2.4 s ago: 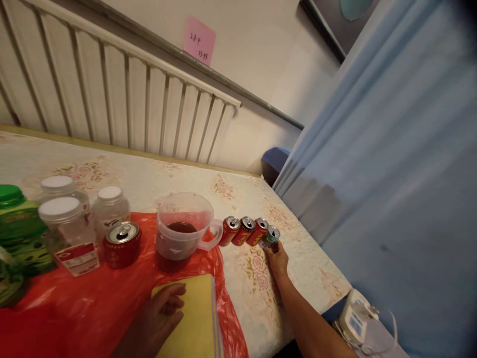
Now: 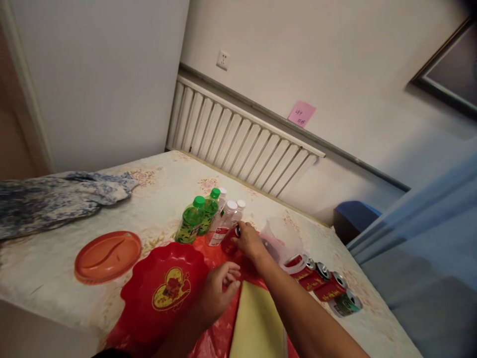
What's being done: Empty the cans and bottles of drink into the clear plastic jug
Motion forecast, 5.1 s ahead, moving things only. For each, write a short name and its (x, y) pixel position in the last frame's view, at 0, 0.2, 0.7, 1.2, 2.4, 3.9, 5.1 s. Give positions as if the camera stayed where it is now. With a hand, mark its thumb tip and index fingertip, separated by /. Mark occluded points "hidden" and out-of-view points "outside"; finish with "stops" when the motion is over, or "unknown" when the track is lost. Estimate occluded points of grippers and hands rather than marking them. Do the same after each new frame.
red drink can: (233, 240) (237, 243) (244, 276) (242, 272) (238, 267) (244, 275) (244, 277)
clear plastic jug: (282, 244) (282, 244) (282, 244) (278, 247) (295, 270) (301, 293) (301, 294)
left hand: (237, 283)/(240, 271) (229, 274)/(224, 249) (243, 294)/(243, 260) (242, 293)/(241, 258) (239, 285)/(235, 257) (238, 289)/(240, 265) (238, 292)/(240, 267)
right hand: (235, 239)/(234, 230) (243, 247)/(236, 228) (263, 281)/(260, 252) (304, 251)/(299, 264) (327, 248)/(339, 273) (313, 266)/(329, 281) (312, 266)/(330, 281)

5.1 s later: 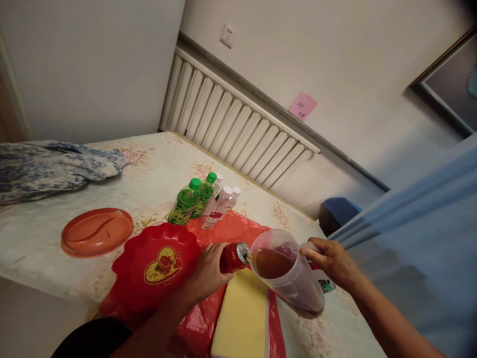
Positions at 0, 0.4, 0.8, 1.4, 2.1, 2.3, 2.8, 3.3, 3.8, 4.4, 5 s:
red drink can: (234, 258) (234, 258) (234, 259) (234, 258) (235, 259) (235, 259) (234, 257) (236, 262) (238, 264) (241, 265) (261, 293)
clear plastic jug: (287, 271) (287, 272) (287, 272) (287, 272) (288, 272) (287, 272) (282, 270) (268, 232) (252, 225) stops
left hand: (228, 271)/(231, 248) (227, 271)/(231, 248) (228, 271)/(231, 248) (228, 272)/(231, 249) (228, 273)/(231, 249) (228, 273)/(232, 249) (228, 272)/(231, 248) (229, 277)/(232, 251) (231, 283)/(235, 253) (235, 282)/(239, 253) (257, 311)/(262, 274)
right hand: (299, 248)/(313, 261) (299, 248)/(314, 261) (298, 248)/(313, 261) (298, 249)/(312, 262) (298, 249)/(311, 262) (298, 249)/(312, 262) (302, 248)/(314, 264) (300, 221)/(302, 236) (280, 225)/(280, 235) (248, 287)/(255, 260) (254, 306)/(263, 278)

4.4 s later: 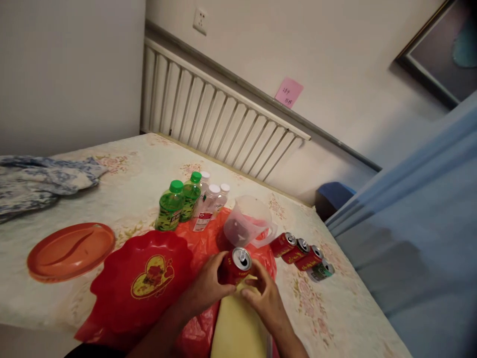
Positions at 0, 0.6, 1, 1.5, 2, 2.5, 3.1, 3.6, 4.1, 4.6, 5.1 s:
red drink can: (235, 266) (257, 293) (308, 318) (340, 314) (350, 287) (343, 281) (340, 278) stops
left hand: (230, 285)/(232, 254) (254, 312)/(257, 273) (251, 298)/(252, 283) (255, 295)/(253, 281) (253, 293)/(249, 279) (251, 291)/(247, 277) (254, 293)/(249, 278) (254, 292)/(250, 278) (254, 293)/(250, 279) (254, 293)/(250, 278) (256, 294)/(254, 282)
right hand: (243, 289)/(249, 259) (251, 307)/(259, 277) (305, 326)/(309, 307) (339, 316)/(341, 307) (347, 286)/(349, 284) (339, 290)/(344, 283) (334, 288)/(340, 281) (334, 287)/(339, 282) stops

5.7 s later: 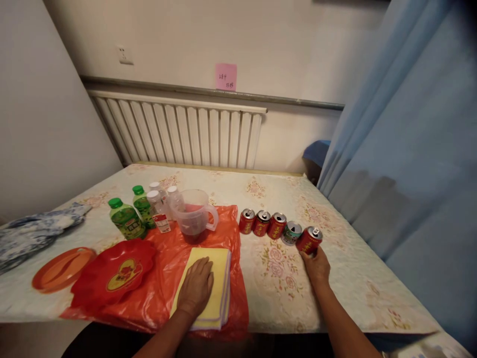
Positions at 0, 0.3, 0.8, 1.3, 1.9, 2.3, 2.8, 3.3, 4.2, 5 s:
right hand: (302, 250)/(309, 247) (302, 250)/(309, 248) (302, 249)/(310, 247) (302, 249)/(309, 246) (302, 248)/(309, 245) (303, 249)/(310, 243) (303, 249)/(311, 242) (303, 248)/(311, 242) (303, 251)/(315, 244) (290, 279)/(290, 274)

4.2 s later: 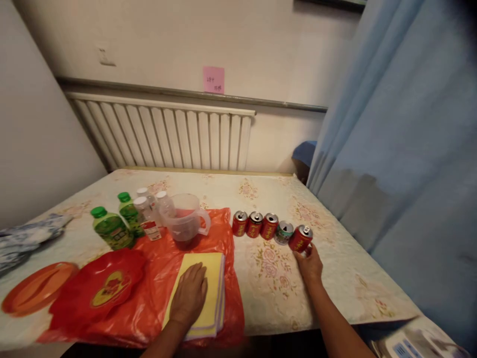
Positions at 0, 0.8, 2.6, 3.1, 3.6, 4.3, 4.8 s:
clear bottle with red label: (148, 220) (148, 220) (146, 228) (144, 233) (148, 256) (150, 280) (155, 276)
white bottle cap: (140, 201) (140, 201) hidden hidden (138, 226) (141, 256) (149, 254)
left hand: (204, 279)/(206, 269) (199, 287)/(205, 274) (146, 207)/(145, 199) (139, 215)/(141, 208) (135, 232)/(142, 220) (146, 265)/(137, 239) (153, 288)/(147, 255)
right hand: (295, 249)/(306, 242) (283, 279)/(284, 273) unknown

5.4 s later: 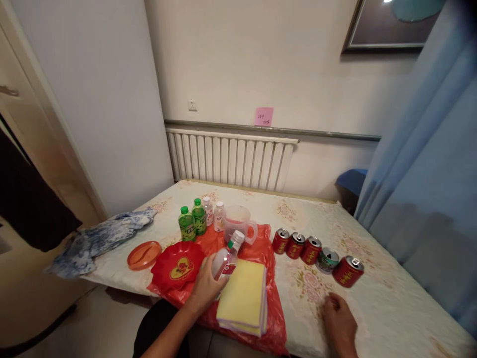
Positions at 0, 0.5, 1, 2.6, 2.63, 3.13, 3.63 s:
clear plastic jug: (237, 224) (237, 224) (237, 224) (233, 228) (233, 228) (234, 220) (260, 241)
clear bottle with red label: (225, 262) (243, 296) (237, 325) (210, 316) (210, 315) (205, 317) (218, 320)
white bottle cap: (238, 237) (268, 277) (264, 290) (245, 280) stops
left hand: (224, 276)/(218, 254) (236, 314)/(241, 281) (234, 342)/(238, 302) (206, 342)/(213, 304) (206, 342)/(213, 305) (204, 344)/(208, 306) (220, 341)/(219, 303)
right hand: (324, 295)/(325, 293) (267, 270)/(267, 278) (262, 296)/(256, 285) (252, 223)/(251, 232) (251, 222)/(250, 234) (253, 211)/(255, 221) (282, 218)/(290, 235)

